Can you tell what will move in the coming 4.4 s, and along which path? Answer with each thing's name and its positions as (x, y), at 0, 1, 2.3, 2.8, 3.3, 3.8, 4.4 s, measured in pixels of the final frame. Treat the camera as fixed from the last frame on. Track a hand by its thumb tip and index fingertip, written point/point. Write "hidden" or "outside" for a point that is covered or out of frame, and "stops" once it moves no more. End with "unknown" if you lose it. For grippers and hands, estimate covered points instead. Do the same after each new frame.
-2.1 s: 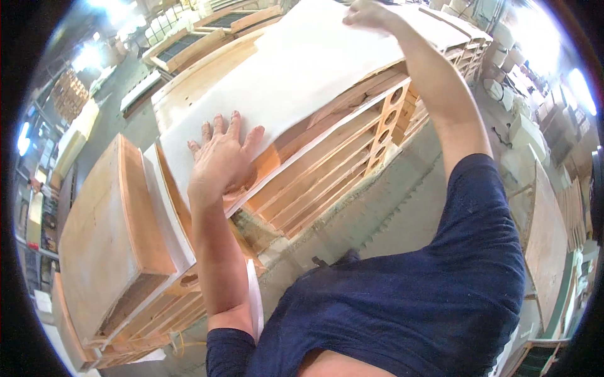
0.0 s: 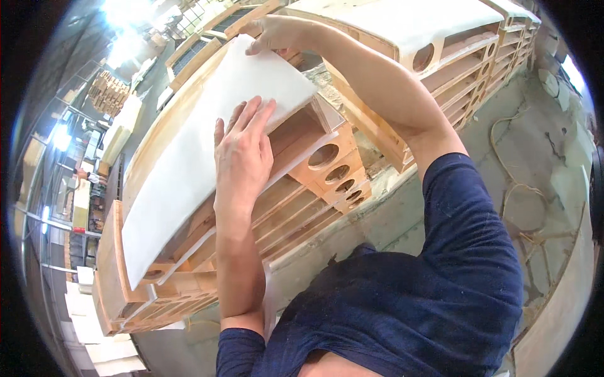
white foam sheet: (200, 146) (197, 138) (197, 180) (192, 173) (193, 177) (188, 183) (163, 192)
left hand: (258, 131)/(271, 102) (301, 93)/(279, 76) (140, 246)/(134, 240) (142, 270)/(132, 257) (140, 280)/(128, 262) (139, 274)/(129, 263) (152, 313)/(146, 293)
right hand: (247, 52)/(242, 32) (235, 54)/(235, 54) (140, 221)/(142, 191) (146, 259)/(143, 224) (270, 106)/(277, 65) (229, 114)/(262, 63) (136, 228)/(132, 195)

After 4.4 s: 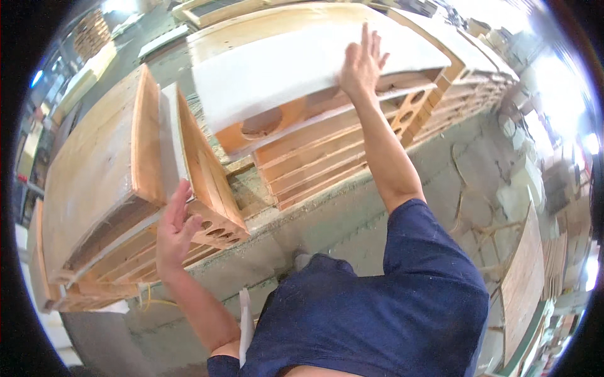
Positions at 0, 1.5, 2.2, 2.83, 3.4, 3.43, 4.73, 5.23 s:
white foam sheet: hidden outside outside (78, 360) hidden hidden (39, 245) (42, 237)
white foam sheet: hidden hidden outside hidden outside outside (84, 337) (85, 331)
left hand: (198, 215)/(182, 182) (105, 368)/(100, 355) outside unknown
right hand: (339, 46)/(363, 24) outside outside unknown

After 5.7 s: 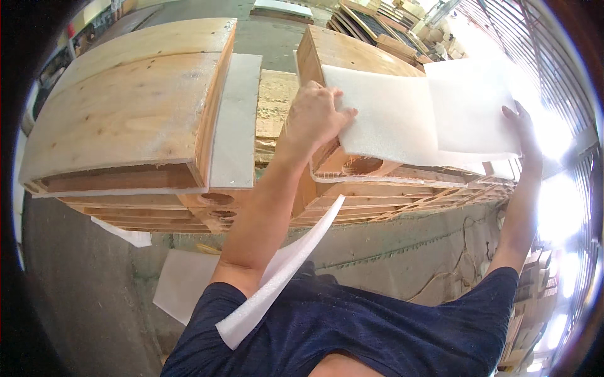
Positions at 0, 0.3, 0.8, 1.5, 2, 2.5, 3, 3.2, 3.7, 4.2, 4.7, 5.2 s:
white foam sheet: (425, 113) (419, 113) (419, 128) (404, 118) (399, 103) (399, 116) (404, 116) (408, 114) (441, 134) (433, 129) (433, 127) (428, 119)
white foam sheet: (281, 269) (289, 283) (251, 285) (353, 289) (363, 285) (368, 267) (376, 251) (390, 245) (468, 228) (475, 229) (482, 225) (482, 223)
left hand: (353, 109)/(334, 89) (339, 86)/(321, 61) (267, 164)/(287, 150) (308, 169)/(277, 146) (394, 128)/(370, 105) (419, 144)/(399, 114) (424, 153)/(403, 112) (437, 149)/(418, 109) (487, 162)/(499, 140) (473, 165)/(479, 161) (477, 174)/(476, 163) (478, 164)/(471, 144)
right hand: (504, 108)/(506, 104) (503, 98)/(510, 93) (500, 114)/(510, 102) (488, 92)/(484, 83) (479, 101)/(477, 92) (459, 121)/(457, 125) (454, 129)/(453, 130) (455, 129)/(453, 132) (513, 114)/(489, 110) (473, 130)/(469, 133) (470, 125)/(465, 123) (461, 115)/(455, 109)

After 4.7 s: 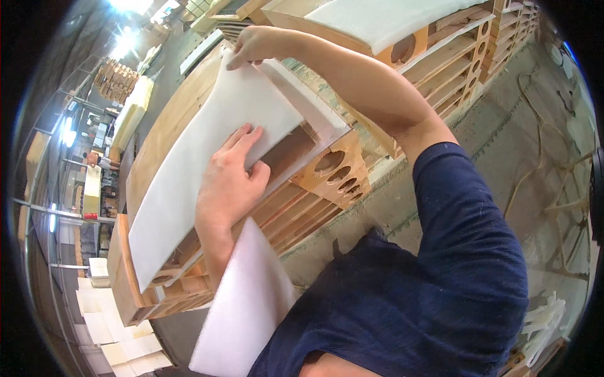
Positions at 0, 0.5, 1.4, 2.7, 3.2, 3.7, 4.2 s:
white foam sheet: (193, 160) (183, 162) (212, 163) (193, 175) stops
white foam sheet: (243, 306) (257, 297) (248, 309) (207, 338) (189, 345) (185, 342) (181, 341)
left hand: (258, 158)/(257, 130) (283, 108)/(252, 89) (211, 170)/(193, 157) (191, 233)/(172, 201) (164, 263)/(150, 234) (155, 275)/(142, 252) (154, 273)/(145, 257)
right hand: (229, 68)/(240, 64) (222, 69)/(223, 66) (195, 147)/(194, 123) (182, 203)/(178, 164) (158, 247)/(149, 221) (148, 268)/(139, 247) (153, 268)/(147, 240)

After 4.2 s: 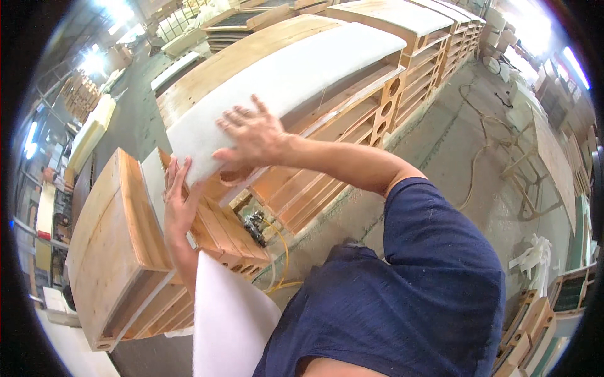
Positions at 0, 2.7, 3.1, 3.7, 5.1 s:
white foam sheet: (229, 325) hidden (68, 303) (74, 318) (82, 309)
left hand: (202, 181)/(189, 159) (112, 364)/(111, 352) unknown

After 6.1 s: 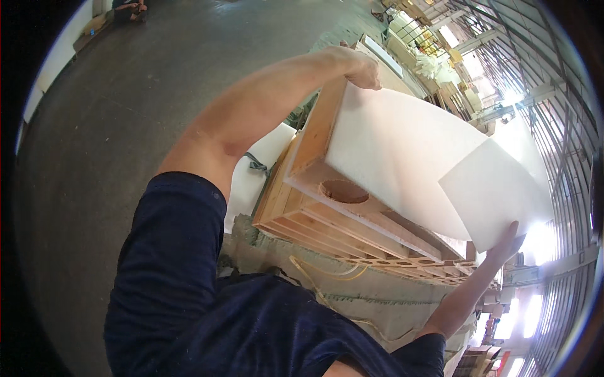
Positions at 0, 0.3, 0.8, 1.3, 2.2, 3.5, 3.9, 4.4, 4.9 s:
white foam sheet: (439, 165) (438, 166) (430, 169) (423, 187) (422, 188) (463, 228) (459, 230) (447, 221) (449, 224)
left hand: (380, 84)/(365, 84) (394, 85)/(375, 82) (374, 89)/(367, 82) (391, 177)/(391, 144) (410, 202)/(416, 162) (462, 250)/(475, 248) (456, 250)/(463, 248) (476, 204)/(473, 187) (462, 202)/(457, 188)
right hand: (516, 221)/(521, 219) (508, 219)/(513, 215) (507, 203)/(510, 199) (493, 198)/(491, 193) (462, 189)/(465, 189) (480, 221)/(474, 220) (470, 222)/(466, 224) (472, 220)/(468, 215) (465, 237)/(463, 229)

